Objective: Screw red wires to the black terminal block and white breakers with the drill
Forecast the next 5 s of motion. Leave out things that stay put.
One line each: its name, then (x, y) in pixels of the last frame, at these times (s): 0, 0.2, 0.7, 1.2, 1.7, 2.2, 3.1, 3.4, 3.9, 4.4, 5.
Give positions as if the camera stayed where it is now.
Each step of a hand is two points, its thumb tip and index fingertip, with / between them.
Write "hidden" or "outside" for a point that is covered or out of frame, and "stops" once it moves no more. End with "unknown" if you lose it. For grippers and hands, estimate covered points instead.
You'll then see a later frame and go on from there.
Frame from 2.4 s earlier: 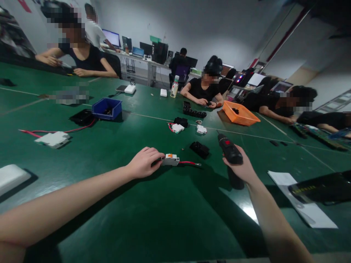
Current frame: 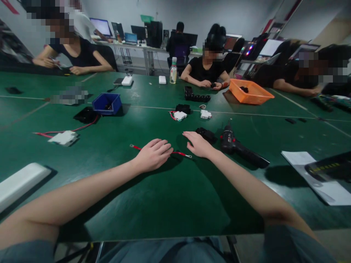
black terminal block: (207, 134) (207, 134) (207, 134) (204, 140) (200, 146) (200, 147) (202, 156) (203, 157) (195, 155) stops
left hand: (167, 157)/(174, 152) (167, 158)/(175, 154) (167, 153)/(169, 151) (166, 152)/(167, 149) stops
right hand: (189, 144)/(182, 136) (193, 150)/(186, 144) (208, 147)/(207, 137) (208, 147)/(210, 140) (207, 154)/(204, 142) (213, 147)/(207, 143) (204, 163)/(203, 149) (206, 165)/(203, 151) (199, 162)/(197, 147) (207, 167)/(206, 145) (207, 161)/(209, 160)

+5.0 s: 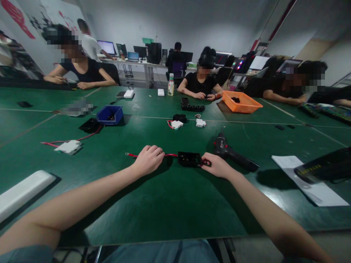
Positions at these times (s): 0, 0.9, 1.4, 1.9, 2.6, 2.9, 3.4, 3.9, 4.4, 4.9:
right hand: (201, 166)/(203, 165) (203, 160)/(201, 162) (203, 159)/(201, 162) (203, 160)/(200, 162) (203, 162)/(203, 162) (205, 154)/(205, 154) (183, 154)/(184, 154) (181, 154)/(183, 154) (194, 163)/(194, 148) (195, 166)/(192, 153)

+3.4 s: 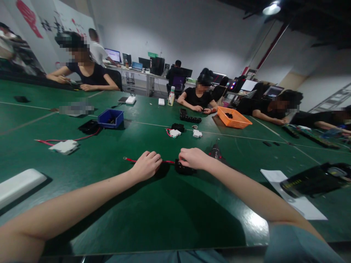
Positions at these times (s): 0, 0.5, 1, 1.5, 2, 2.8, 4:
right hand: (181, 161)/(182, 161) (179, 161)/(181, 162) (192, 170)/(192, 156) (191, 174)/(190, 161) (190, 175)/(188, 162) (191, 174)/(189, 158) unknown

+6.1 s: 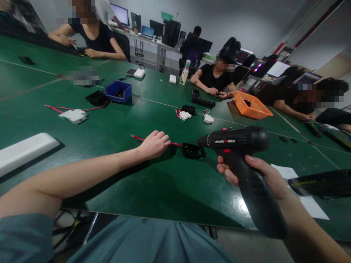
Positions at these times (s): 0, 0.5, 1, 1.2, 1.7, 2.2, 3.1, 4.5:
black cordless drill: (237, 151) (235, 156) (234, 155) (233, 155) (235, 155) (234, 155) (233, 155) (233, 145)

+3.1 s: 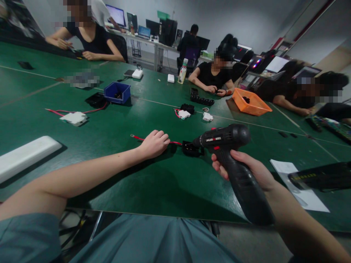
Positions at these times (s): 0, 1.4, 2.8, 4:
black cordless drill: (230, 151) (231, 142) (227, 147) (227, 147)
right hand: (225, 151)/(216, 158) (225, 149)/(232, 148) (203, 155)/(205, 142) (200, 157)/(199, 145)

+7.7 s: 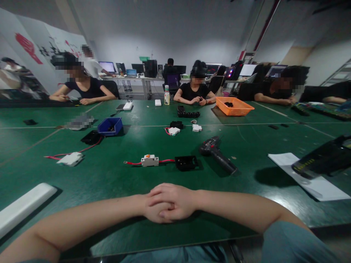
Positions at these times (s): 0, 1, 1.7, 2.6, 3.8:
black terminal block: (186, 163) (186, 163) (186, 163) (185, 161) (146, 140)
white breaker with red wires: (150, 161) (150, 161) (150, 159) (147, 159) (117, 159)
left hand: (174, 212)/(174, 209) (175, 169)/(179, 159) (174, 165)/(178, 159) (171, 162)/(177, 159) (143, 147)/(138, 147)
right hand: (161, 218)/(148, 207) (163, 206)/(160, 207) stops

